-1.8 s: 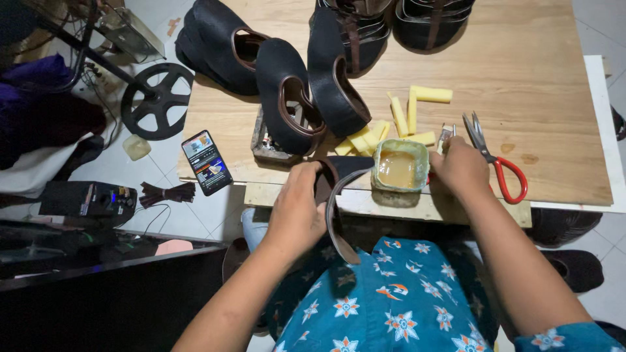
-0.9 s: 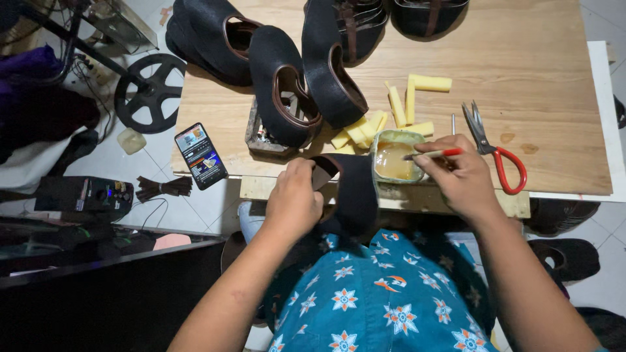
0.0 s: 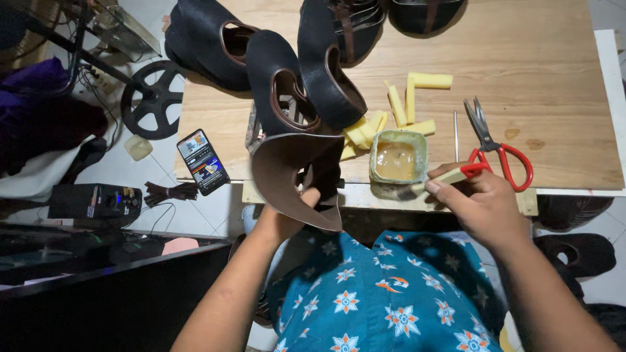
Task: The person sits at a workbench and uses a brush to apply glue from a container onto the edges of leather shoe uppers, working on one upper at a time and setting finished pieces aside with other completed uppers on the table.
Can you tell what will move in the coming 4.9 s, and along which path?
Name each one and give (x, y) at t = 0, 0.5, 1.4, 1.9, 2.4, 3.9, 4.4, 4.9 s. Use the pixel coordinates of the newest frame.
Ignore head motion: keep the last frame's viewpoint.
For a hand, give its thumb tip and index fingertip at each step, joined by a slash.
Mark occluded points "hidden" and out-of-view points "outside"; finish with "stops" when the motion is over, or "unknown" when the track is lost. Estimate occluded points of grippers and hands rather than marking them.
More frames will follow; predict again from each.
black leather shoe upper with brown lining: (298, 178) (281, 158) (282, 167) (296, 186) (298, 161) (396, 166) (326, 189) (320, 189)
red-handled glue brush: (448, 178) (384, 170) (366, 189) (373, 192) (425, 153) hidden (402, 185) (402, 187)
left hand: (313, 194)/(313, 166) (327, 188)/(330, 159) (327, 202)/(330, 161) (334, 207)/(332, 158) (320, 198)/(307, 152) (353, 201)/(340, 139) (344, 208)/(337, 149) (344, 220)/(339, 159)
right hand: (433, 188)/(432, 176) (383, 178)/(383, 164) (367, 201)/(365, 188) (374, 196)/(372, 193) (419, 160)/(419, 151) (415, 186)/(414, 163) (408, 184)/(406, 178) (407, 182)/(402, 183)

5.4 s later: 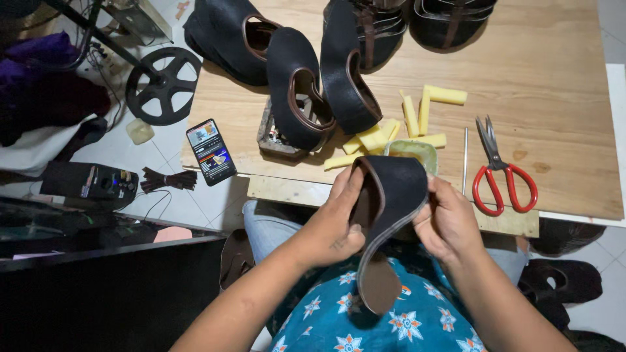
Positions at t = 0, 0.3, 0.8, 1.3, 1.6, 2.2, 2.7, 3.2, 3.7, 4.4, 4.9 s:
black leather shoe upper with brown lining: (386, 210) (306, 194) (315, 176) (293, 189) (300, 195) (306, 197) (306, 192) (298, 198) (312, 192) stops
red-handled glue brush: (404, 191) (402, 187) (385, 211) (356, 206) (352, 208) (351, 185) (357, 188) (361, 190) (425, 172) (363, 192) (365, 188)
left hand: (355, 230)/(357, 165) (355, 243)/(357, 167) (338, 220)/(363, 187) (266, 208)/(272, 202) (290, 200)/(286, 187) (318, 182)/(316, 185) (319, 181)/(321, 181) (310, 175)/(311, 171) (331, 172)/(334, 165) (326, 172)/(325, 160) (326, 171)/(327, 163)
right hand: (428, 180)/(410, 179) (416, 190)/(412, 181) (396, 218)/(391, 209) (359, 218)/(357, 208) (353, 222)/(350, 208) (357, 196)/(357, 184) (358, 196)/(355, 185) (368, 189)/(363, 184) (421, 174)/(426, 167) (369, 203)/(371, 193) (368, 203)/(366, 191)

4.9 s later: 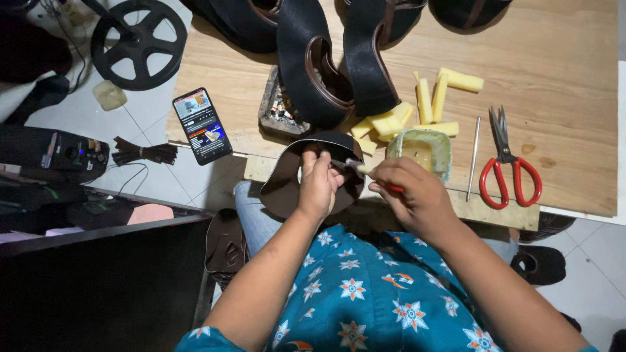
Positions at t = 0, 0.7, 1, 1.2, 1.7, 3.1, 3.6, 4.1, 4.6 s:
black leather shoe upper with brown lining: (308, 176) (288, 172) (287, 169) (291, 176) (308, 201) (334, 121) (272, 125) (294, 123) (308, 120)
red-handled glue brush: (374, 176) (368, 177) (358, 184) (360, 181) (356, 155) (347, 168) (461, 148) (474, 164) (345, 182)
left hand: (326, 153)/(327, 145) (336, 151)/(331, 156) (330, 147)/(324, 154) (335, 164)/(326, 171) (343, 230)/(338, 226) (326, 188)/(313, 159) (301, 185)/(296, 171) (308, 181)/(304, 168) (312, 175)/(305, 165)
right hand: (375, 191)/(375, 179) (364, 175)/(371, 171) (357, 192)/(359, 182) (357, 186)/(362, 176) (344, 160)/(354, 160) (349, 173)/(349, 162) (451, 149)/(457, 144) (466, 164)/(472, 158) (341, 190)/(341, 179)

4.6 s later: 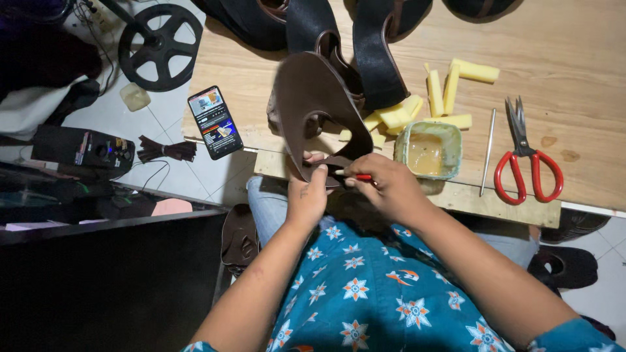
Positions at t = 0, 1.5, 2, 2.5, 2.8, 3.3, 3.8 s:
black leather shoe upper with brown lining: (318, 115) (340, 110) (342, 113) (350, 113) (360, 116) (359, 118) (341, 125)
red-handled glue brush: (354, 176) (350, 185) (445, 149) (405, 185) (357, 185) (354, 193) (352, 193)
left hand: (322, 170)/(316, 160) (317, 154)/(302, 142) (319, 158)/(300, 147) (326, 161)/(305, 142) (328, 169)/(312, 147) (331, 167)/(312, 147) (316, 165)/(301, 157)
right hand: (350, 185)/(349, 173) (354, 192)/(352, 181) (438, 148)/(449, 139) (407, 192)/(408, 183) (369, 204)/(363, 191) (355, 200)/(355, 188) (358, 199)/(358, 191)

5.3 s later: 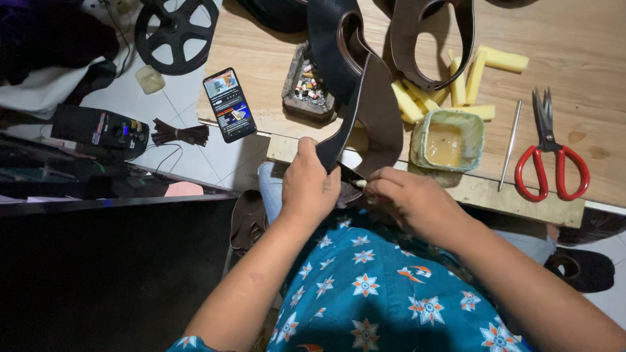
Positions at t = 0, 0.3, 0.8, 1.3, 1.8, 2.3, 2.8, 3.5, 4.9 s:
black leather shoe upper with brown lining: (367, 127) (358, 140) (361, 126) (410, 125) (601, 32) (623, 21) stops
red-handled glue brush: (362, 184) (402, 194) (385, 216) (465, 168) outside outside (459, 61) (496, 38) (439, 163)
black leather shoe upper with brown lining: (430, 34) (430, 34) (430, 34) (430, 34) (430, 34) (430, 34) (433, 10) outside (314, 208)
left hand: (334, 167)/(313, 150) (321, 161)/(303, 148) (323, 159)/(299, 140) (380, 164)/(357, 146) (310, 186)/(318, 183) (324, 187)/(318, 172) (336, 184)/(332, 171) (342, 176)/(344, 172) (363, 193)/(362, 165)
right hand: (381, 205)/(371, 192) (412, 195)/(408, 189) (389, 228)/(390, 217) (439, 166)/(451, 159) outside outside (450, 64)/(464, 53) (474, 48)/(479, 49) (420, 159)/(415, 164)

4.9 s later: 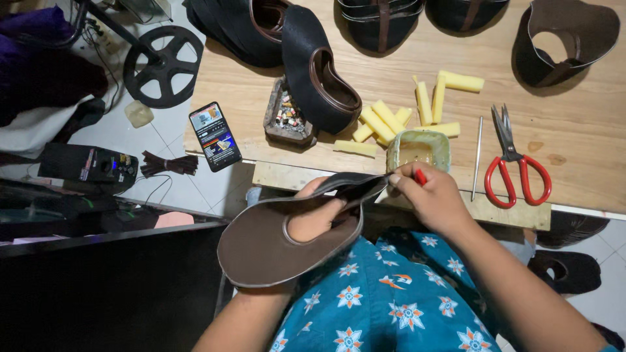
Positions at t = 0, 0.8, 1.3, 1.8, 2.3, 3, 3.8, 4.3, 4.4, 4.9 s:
red-handled glue brush: (416, 178) (470, 144) (369, 197) (380, 194) (472, 151) (383, 194) (380, 205) (387, 204) stops
black leather shoe upper with brown lining: (298, 230) (295, 204) (305, 219) (301, 212) (302, 195) (308, 207) (311, 213) (309, 212) (310, 211) (315, 214)
left hand: (347, 211)/(344, 185) (325, 194)/(332, 177) (335, 215)/(337, 201) (337, 201)/(345, 179) (336, 198)/(349, 182) (352, 208)/(366, 192) (353, 210)/(361, 170) (344, 194)/(342, 169) (353, 212)/(346, 192) (368, 216)/(352, 189)
right hand: (398, 176)/(394, 180) (461, 152)/(469, 150) (371, 202)/(371, 195) (387, 198)/(385, 191) (458, 153)/(466, 154) (387, 202)/(388, 190) (385, 220)/(385, 206) (392, 219)/(391, 206) (398, 214)/(397, 202) (393, 214)/(393, 201)

